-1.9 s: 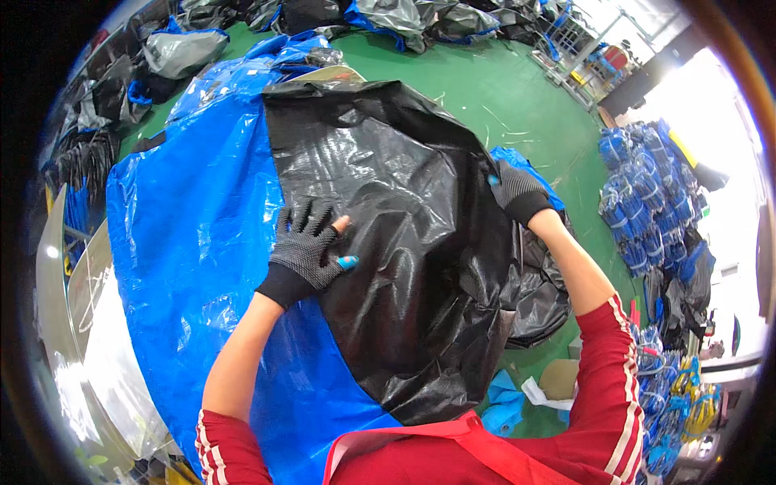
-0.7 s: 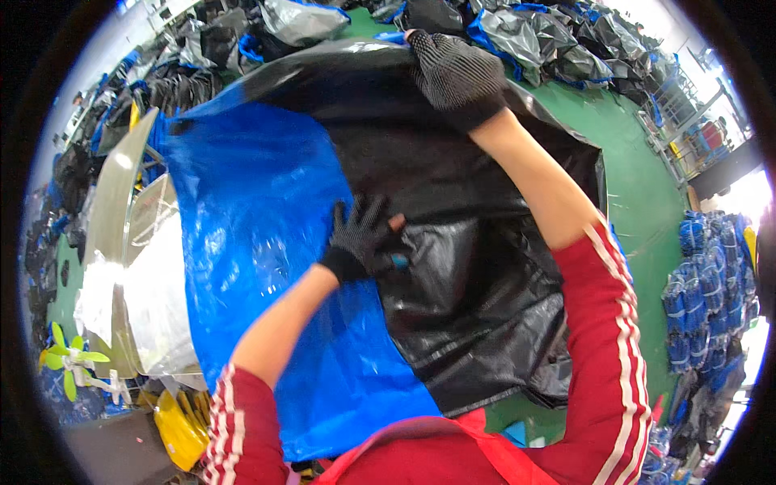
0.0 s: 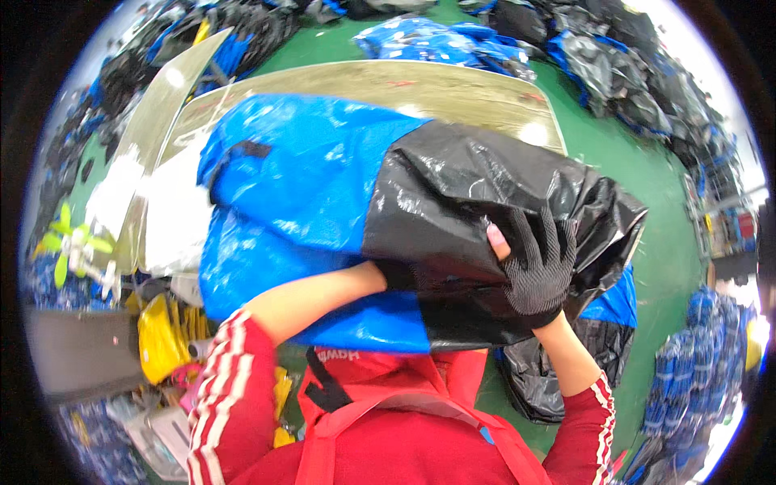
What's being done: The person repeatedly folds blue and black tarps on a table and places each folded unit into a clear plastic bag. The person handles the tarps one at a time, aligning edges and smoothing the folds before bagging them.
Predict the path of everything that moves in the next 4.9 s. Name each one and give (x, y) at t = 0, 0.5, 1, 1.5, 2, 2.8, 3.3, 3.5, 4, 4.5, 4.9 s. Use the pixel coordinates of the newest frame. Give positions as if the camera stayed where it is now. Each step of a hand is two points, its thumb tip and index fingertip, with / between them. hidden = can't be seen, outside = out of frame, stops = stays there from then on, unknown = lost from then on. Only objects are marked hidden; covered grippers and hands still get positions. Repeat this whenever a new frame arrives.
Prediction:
blue and black tarp: (388, 224) (402, 222) (393, 230) (423, 243) (428, 245) (393, 233) (394, 232) (401, 234) (421, 239) (428, 236) (443, 257)
left hand: (454, 236)/(461, 203) (320, 242)/(322, 216) (192, 281)/(199, 268) (252, 172)/(255, 137) (338, 283)/(339, 236) (216, 270)/(209, 271) (256, 269)/(255, 237) (180, 211)/(196, 214) (346, 191)/(337, 148) (342, 143)/(345, 112) (442, 244)/(460, 211)
right hand: (507, 258)/(494, 225) (522, 316)/(510, 298) (529, 300)/(515, 288) (508, 316)/(512, 296) (547, 224)/(568, 206) (455, 314)/(457, 296) (435, 334)/(429, 321) (430, 328)/(428, 321) (462, 311)/(452, 279) (490, 256)/(504, 221) (584, 272)/(599, 249)

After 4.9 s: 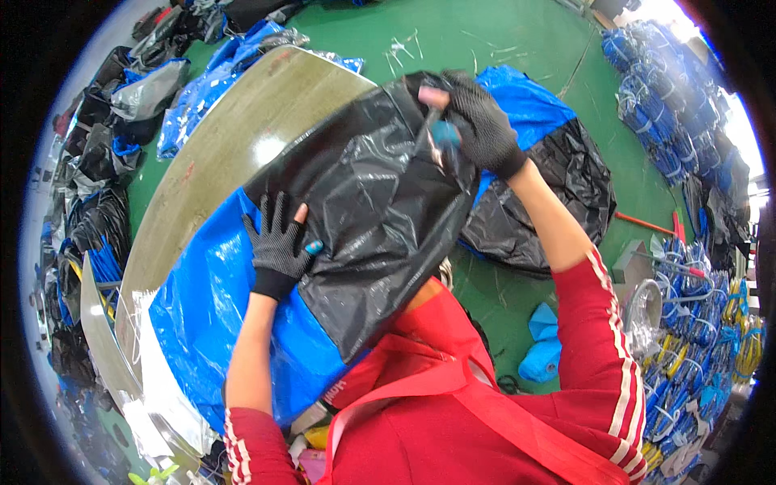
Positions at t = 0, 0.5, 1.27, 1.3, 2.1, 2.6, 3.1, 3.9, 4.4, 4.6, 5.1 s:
blue and black tarp: (309, 267) (306, 248) (303, 273) (304, 272) (295, 263) (310, 247) (309, 241) (241, 299) (260, 299) (265, 303) (272, 300)
left hand: (316, 246)/(301, 210) (399, 230)/(410, 194) (234, 390)/(221, 370) (230, 397)/(217, 381) (193, 349)/(160, 344) (308, 245)/(279, 209) (375, 231)/(339, 179) (309, 331)/(307, 292) (285, 290)/(258, 260) (281, 283)/(256, 254) (197, 357)/(176, 356)
right hand: (432, 145)/(419, 112) (413, 209)/(418, 201) (356, 148)/(363, 141) (357, 150)/(367, 140) (358, 150)/(365, 129) (351, 150)/(359, 136) (410, 135)/(408, 113) (284, 301)/(248, 260) (294, 238)/(299, 194) (267, 233)/(287, 187) (258, 296)/(243, 262)

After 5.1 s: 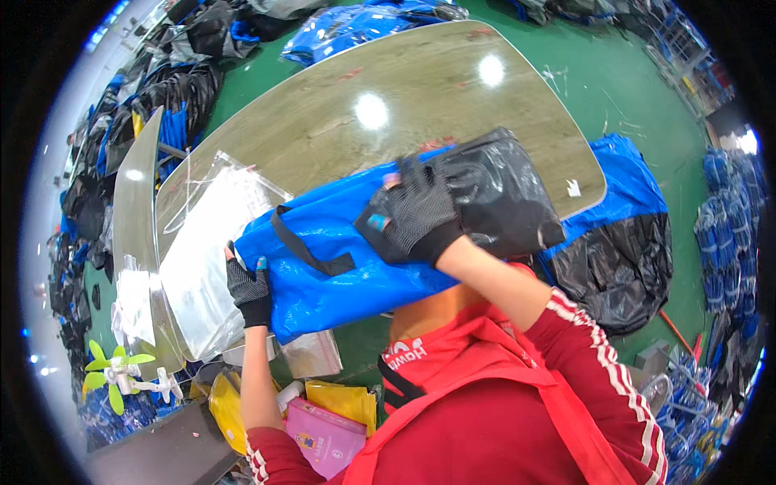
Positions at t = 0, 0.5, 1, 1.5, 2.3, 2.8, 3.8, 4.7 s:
blue and black tarp: (388, 236) (379, 239) (477, 210) (475, 203) (510, 171) (486, 199) (526, 223) (425, 307)
clear plastic bag: hidden hidden hidden hidden hidden (216, 265) (351, 201) (372, 181)
left hand: (259, 257)/(231, 245) (233, 268)/(251, 260) (445, 162)/(435, 144) (530, 182)/(510, 158) (445, 202)/(446, 190) (357, 221)/(334, 194) (406, 216)/(398, 216) (387, 247)/(386, 238)
right hand: (384, 225)/(385, 185) (348, 222)/(352, 185) (414, 261)/(400, 231) (480, 281)/(474, 248) (551, 218)/(545, 203) (554, 218)/(538, 209) (583, 203)/(570, 193) (487, 241)/(487, 234)

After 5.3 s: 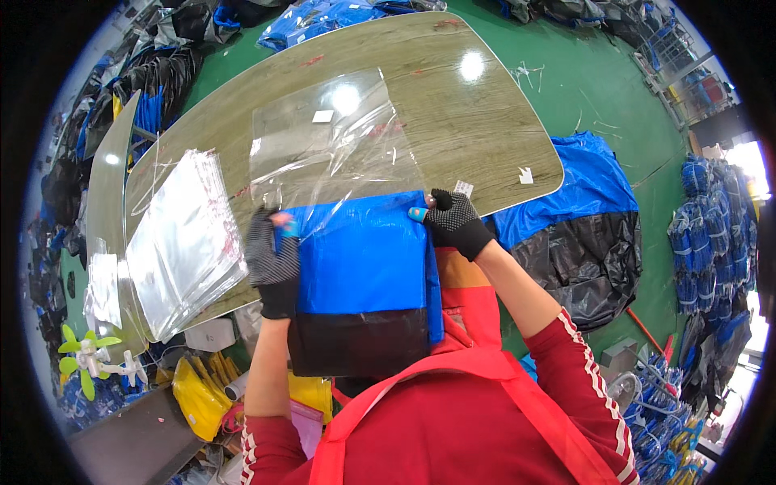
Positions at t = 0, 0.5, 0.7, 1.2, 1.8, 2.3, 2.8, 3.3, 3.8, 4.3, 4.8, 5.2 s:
blue and black tarp: (361, 285) (366, 292) (375, 294) (403, 290) (399, 292) (402, 296) (394, 289) (354, 159) (401, 163) (368, 175) (382, 330) (400, 265)
clear plastic bag: (337, 158) (354, 182) (367, 222) (392, 208) (388, 226) (389, 260) (391, 276) (313, 153) (385, 166) (366, 181) (374, 166) (393, 240)
left hand: (291, 232)/(283, 215) (302, 260)/(304, 253) (339, 313)/(329, 285) (317, 262)/(323, 254) (356, 338)/(358, 326) (368, 384)/(361, 350) (359, 333)/(356, 308) (412, 291)/(416, 251) (292, 162)/(249, 121) (200, 152)/(229, 126) (70, 226)/(114, 189) (291, 142)/(319, 140)
right hand: (413, 216)/(424, 218) (438, 251)/(436, 238) (423, 303)/(432, 253) (459, 260)/(455, 249) (461, 321)/(464, 326) (459, 372)/(457, 347) (450, 328)/(442, 298) (445, 256)/(474, 136) (539, 153)/(599, 79) (517, 68)/(492, 62) (727, 201)/(684, 153) (430, 119)/(434, 101)

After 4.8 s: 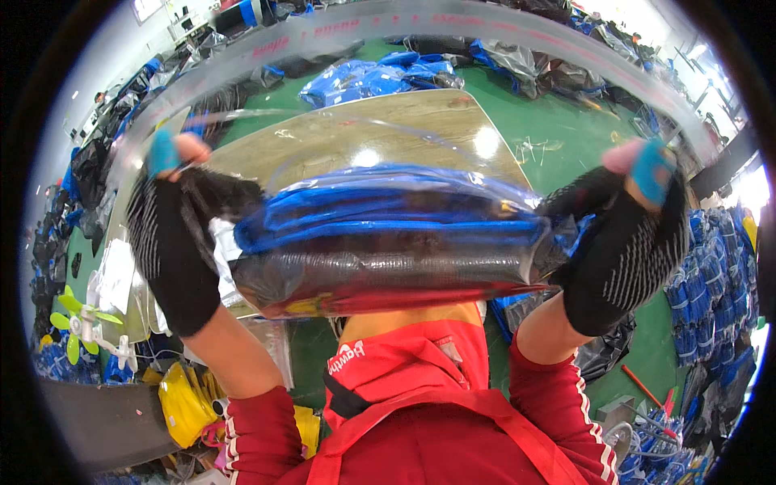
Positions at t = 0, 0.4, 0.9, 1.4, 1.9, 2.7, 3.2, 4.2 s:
blue and black tarp: (394, 242) (403, 297) (402, 289) (399, 288) (405, 285) hidden hidden hidden
blue and black tarp: (588, 339) (588, 339) (588, 339) (588, 339) (588, 339) (579, 258) (603, 216) (356, 225)
clear plastic bag: (394, 194) (401, 273) (400, 271) (397, 275) (403, 283) hidden hidden hidden
left hand: (182, 157)/(219, 155) (328, 183)/(349, 186) (336, 189)/(347, 190) (303, 194)/(324, 196) (302, 235)/(310, 213) (306, 111)/(316, 111) (397, 120)/(399, 126) (191, 230)/(190, 238)
right hand: (610, 167)/(579, 155) (438, 179)/(442, 165) (391, 149)/(395, 139) (463, 172)/(449, 174) (447, 253)/(433, 218) (520, 254)/(521, 255) (440, 378)/(407, 367) (511, 176)/(525, 168)

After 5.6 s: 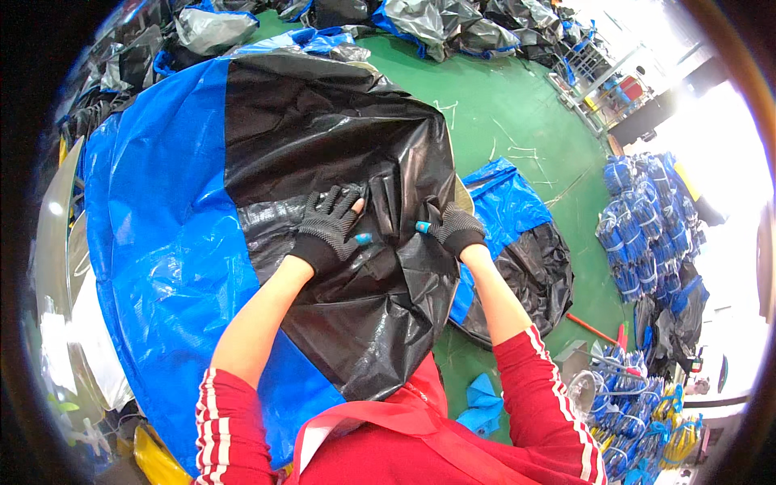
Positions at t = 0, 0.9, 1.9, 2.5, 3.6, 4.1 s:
blue and black tarp: (273, 249) (273, 228) (271, 240) (273, 232) (261, 222) (276, 231)
left hand: (361, 239)/(360, 200) (416, 230)/(417, 204) (115, 283)/(111, 286) (312, 251)/(307, 212) (289, 251)/(278, 226) (309, 343)/(304, 321)
right hand: (418, 223)/(438, 208) (380, 68)/(386, 50) (403, 174)/(401, 142) (336, 44)/(342, 33) (365, 245)/(341, 234) (393, 265)/(371, 242)

